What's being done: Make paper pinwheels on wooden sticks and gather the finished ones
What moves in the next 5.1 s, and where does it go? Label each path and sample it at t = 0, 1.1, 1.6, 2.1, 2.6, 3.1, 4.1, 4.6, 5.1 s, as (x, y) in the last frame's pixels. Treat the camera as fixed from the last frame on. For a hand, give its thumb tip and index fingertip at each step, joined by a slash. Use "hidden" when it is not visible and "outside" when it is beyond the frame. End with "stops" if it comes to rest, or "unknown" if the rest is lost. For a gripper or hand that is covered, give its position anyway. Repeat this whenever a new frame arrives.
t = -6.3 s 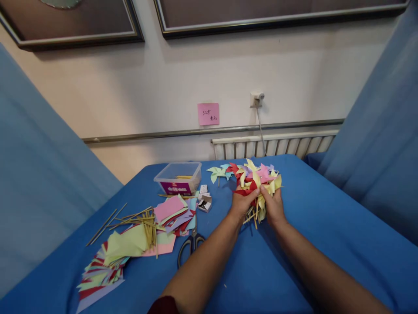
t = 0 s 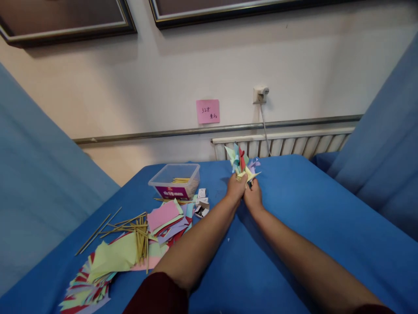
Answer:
small bunch of green, blue and red paper pinwheels: (242, 165) outside hidden hidden hidden hidden hidden hidden hidden

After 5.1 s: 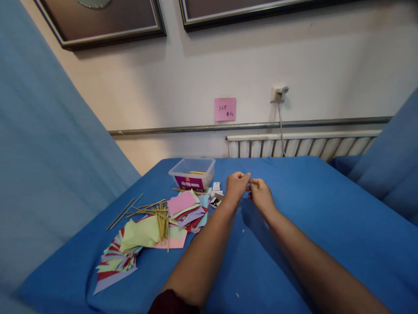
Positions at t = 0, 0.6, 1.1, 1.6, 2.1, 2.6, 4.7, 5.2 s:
left hand: (250, 173)/(247, 182) (196, 195)/(196, 197) (196, 194)/(195, 196) (198, 197)/(196, 201) stops
right hand: (250, 183)/(249, 183) (203, 224)/(207, 228) (203, 224)/(208, 219) (205, 221)/(209, 216) (204, 220)/(208, 224) (205, 217)/(207, 222) (206, 218)/(212, 223) (212, 219)/(213, 224)

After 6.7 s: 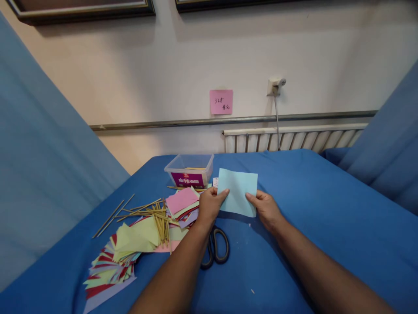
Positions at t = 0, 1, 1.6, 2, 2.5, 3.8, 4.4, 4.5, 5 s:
light blue paper square: (237, 192) (237, 192) (238, 192) (244, 190) (233, 186) (242, 197) (233, 180) (235, 181) (239, 181)
left hand: (230, 190)/(223, 197) (230, 193)/(228, 190) (228, 190)/(228, 194) (245, 209)/(243, 187) (228, 187)/(226, 186) (227, 200)/(230, 184) (225, 191)/(226, 189) (227, 192)/(227, 190) (227, 189)/(227, 196)
right hand: (246, 194)/(242, 193) (246, 194)/(244, 194) (247, 194)/(243, 194) (251, 189)/(247, 191) (251, 189)/(244, 190) (254, 198)/(253, 200) (254, 200)/(249, 187) (252, 196)/(251, 191) (257, 187)/(261, 192)

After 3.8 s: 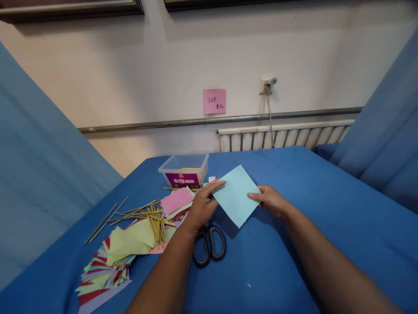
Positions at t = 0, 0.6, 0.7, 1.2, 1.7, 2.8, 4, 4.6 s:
light blue paper square: (237, 195) (228, 179) (230, 180) (233, 179) (232, 182) (233, 196) (240, 185) (240, 193)
left hand: (221, 198)/(225, 183) (220, 190)/(221, 188) (222, 191)/(222, 188) (221, 188)/(222, 194) (224, 193)/(216, 180) (231, 195)/(229, 195) (230, 197)/(230, 200) (230, 201)/(226, 206)
right hand: (248, 195)/(248, 198) (248, 197)/(244, 185) (247, 193)/(246, 189) (251, 184)/(255, 189) (250, 186)/(256, 189) (242, 191)/(243, 196) (248, 187)/(245, 191) (247, 192)/(252, 187)

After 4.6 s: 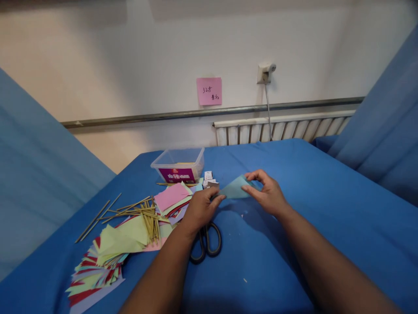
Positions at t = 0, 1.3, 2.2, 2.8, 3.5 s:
light blue paper square: (236, 188) (232, 200) (232, 200) (231, 200) (236, 189)
left hand: (225, 197)/(222, 202) (230, 195)/(227, 201) (230, 195)/(227, 203) (230, 195)/(227, 203) (229, 194)/(225, 184)
right hand: (243, 187)/(248, 182) (239, 196)/(238, 197) (239, 196)/(238, 197) (239, 195)/(238, 197) (242, 186)/(241, 188)

